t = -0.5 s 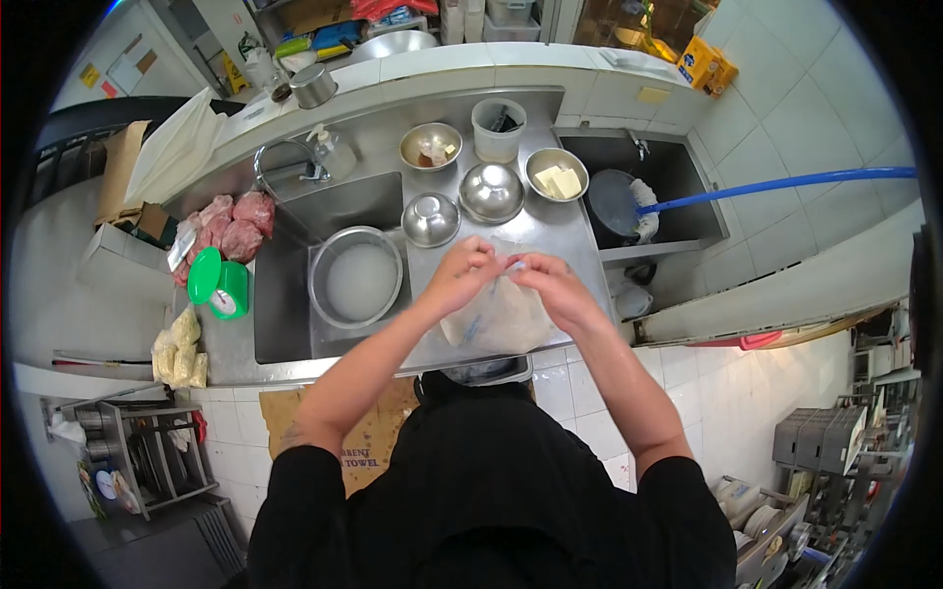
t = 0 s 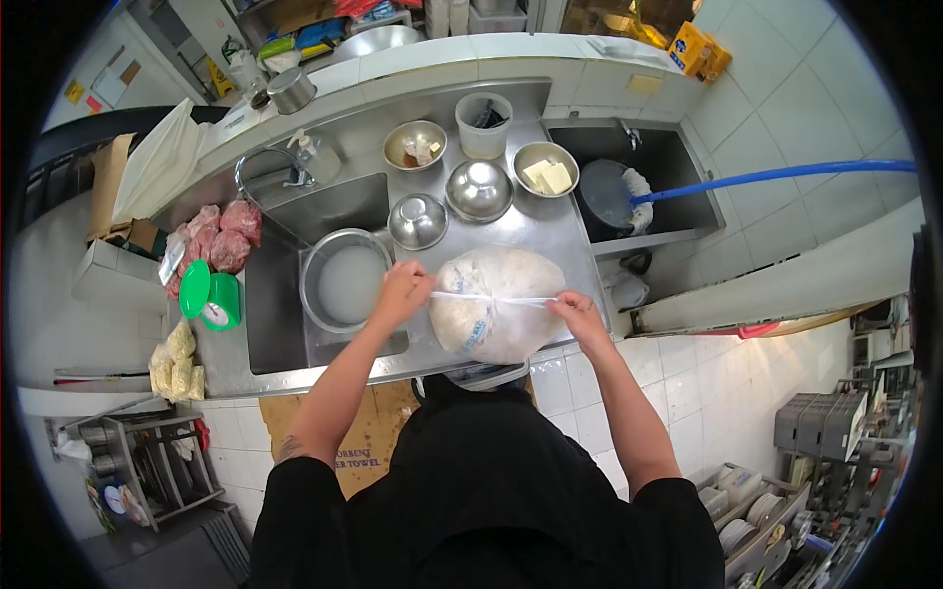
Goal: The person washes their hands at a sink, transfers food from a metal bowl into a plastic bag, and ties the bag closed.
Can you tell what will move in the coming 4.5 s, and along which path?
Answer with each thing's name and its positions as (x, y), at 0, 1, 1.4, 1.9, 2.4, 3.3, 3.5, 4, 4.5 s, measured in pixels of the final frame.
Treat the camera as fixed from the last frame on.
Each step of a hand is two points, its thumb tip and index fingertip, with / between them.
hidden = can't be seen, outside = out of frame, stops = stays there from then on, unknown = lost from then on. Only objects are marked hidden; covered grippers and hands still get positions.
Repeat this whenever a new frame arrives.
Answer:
left hand: (429, 283)/(423, 291) (481, 211)/(492, 226) (497, 296)/(502, 309) (471, 239)/(494, 229) (481, 295)/(486, 284) (482, 287)/(478, 275) (485, 283)/(481, 276) (485, 293)/(485, 291) (483, 283)/(484, 290)
right hand: (551, 305)/(552, 311) (494, 351)/(494, 358) (484, 243)/(484, 248) (503, 255)/(514, 258) (520, 291)/(523, 303) (479, 317)/(482, 321) (517, 255)/(517, 256) (521, 271)/(522, 265) (493, 297)/(498, 293)

